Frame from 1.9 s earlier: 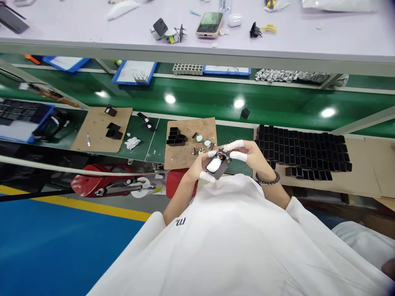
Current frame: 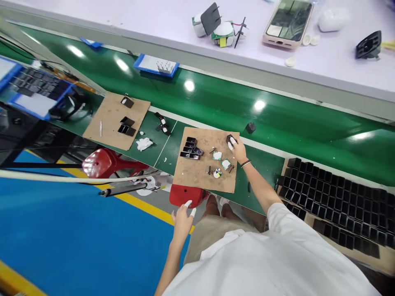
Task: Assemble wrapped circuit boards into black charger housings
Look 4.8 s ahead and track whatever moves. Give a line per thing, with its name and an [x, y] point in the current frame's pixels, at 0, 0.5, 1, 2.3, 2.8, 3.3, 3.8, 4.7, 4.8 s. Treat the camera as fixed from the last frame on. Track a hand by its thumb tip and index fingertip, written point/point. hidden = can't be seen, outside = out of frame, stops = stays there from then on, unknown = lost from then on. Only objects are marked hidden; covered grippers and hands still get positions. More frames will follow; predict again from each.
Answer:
black charger housing: [231, 141] [230, 140] [229, 141] [229, 141] [228, 140] [229, 141] [230, 142] [227, 142] [223, 143]
left hand: [193, 208]/[196, 201] [191, 200]/[191, 192] [193, 192]/[193, 186] [229, 143]/[229, 140] [230, 143]/[228, 141] [230, 140]/[229, 138] [222, 138]/[224, 134] [212, 163]/[212, 150] [217, 161]/[213, 143]

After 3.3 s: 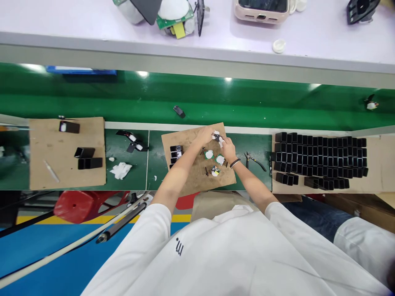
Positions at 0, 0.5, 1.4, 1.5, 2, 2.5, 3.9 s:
black charger housing: [217, 136] [218, 137] [216, 141] [214, 146] [218, 192] [224, 195] [207, 178]
left hand: [218, 136]/[215, 133] [209, 137]/[210, 131] [210, 169]/[205, 155] [215, 169]/[204, 150] [232, 207]/[214, 184] [230, 201]/[212, 188] [218, 186]/[201, 166]
right hand: [222, 145]/[217, 140] [220, 143]/[216, 140] [216, 139]/[217, 140] [217, 146]/[218, 148] [227, 190]/[229, 196] [234, 202]/[238, 182] [210, 173]/[204, 177]

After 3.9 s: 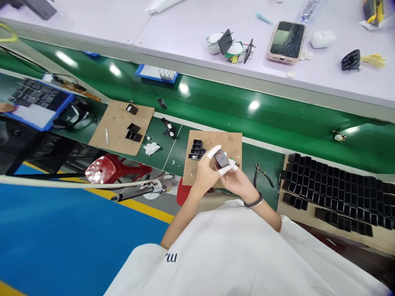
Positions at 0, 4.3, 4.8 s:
wrapped circuit board with plug cap: [339, 136] [339, 136] [293, 156]
left hand: [230, 166]/[221, 146] [180, 165]/[181, 166] [193, 164]/[189, 162]
right hand: [224, 159]/[218, 160] [280, 125]/[284, 124] unknown

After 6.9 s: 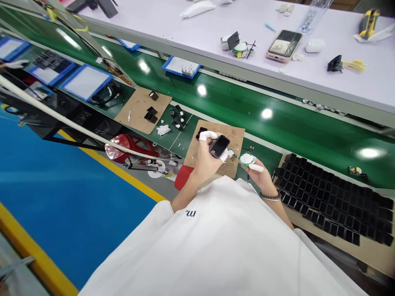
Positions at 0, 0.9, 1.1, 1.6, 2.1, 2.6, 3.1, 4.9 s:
black charger housing: [219, 146] [244, 163] [241, 164] [234, 159] [226, 152] hidden hidden [221, 146]
wrapped circuit board with plug cap: [247, 160] [271, 168] [261, 176] [248, 170] [235, 159] [230, 152] [227, 148] [226, 150]
left hand: [229, 151]/[215, 139] [239, 136]/[249, 150] [238, 130]/[252, 150] [234, 127]/[250, 134] [227, 121]/[240, 127] unknown
right hand: [248, 164]/[247, 158] [259, 179]/[277, 158] [250, 184]/[268, 167] [239, 179]/[255, 160] [231, 168]/[243, 149] [222, 163]/[236, 145] [224, 158]/[232, 139] [220, 159]/[232, 142]

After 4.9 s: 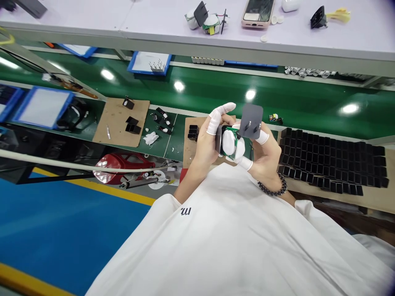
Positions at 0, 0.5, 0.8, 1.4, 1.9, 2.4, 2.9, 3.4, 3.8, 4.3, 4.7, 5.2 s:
black charger housing: [220, 140] [221, 138] [222, 138] [223, 147] [230, 141] [230, 137] [223, 138] [231, 127] [231, 125] [243, 118] [238, 111] [222, 119]
wrapped circuit board with plug cap: [230, 143] [229, 139] [220, 133] [224, 145] [232, 141] [235, 136] [228, 135] hidden hidden hidden hidden hidden
left hand: [217, 108]/[231, 106] [217, 107]/[228, 109] [216, 120]/[224, 125] [226, 131]/[231, 136] [229, 126]/[232, 130] [222, 120]/[224, 119] [213, 131]/[211, 128] [197, 149]/[186, 145] [219, 121]/[216, 114] unknown
right hand: [224, 155]/[234, 132] [223, 153]/[230, 129] [226, 143]/[235, 117] [234, 140]/[233, 136] [238, 139]/[237, 134] [241, 132]/[243, 126] [225, 138]/[229, 141] [232, 120]/[231, 120] [231, 122]/[229, 122] [242, 118]/[246, 120] [241, 110]/[245, 115] [231, 119]/[236, 120]

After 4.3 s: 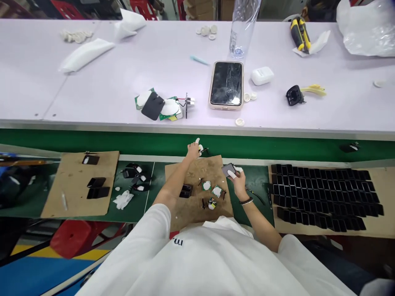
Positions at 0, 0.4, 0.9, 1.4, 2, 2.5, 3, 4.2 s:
black charger housing: [229, 170] [223, 181] [203, 244] [194, 277] [199, 228] [217, 177] [210, 203] [209, 178]
right hand: [228, 171]/[233, 171] [226, 184]/[231, 183] [214, 266]/[222, 271] outside [204, 254]/[210, 244] [213, 175]/[213, 176] [214, 196]/[207, 199] [211, 182]/[210, 174]

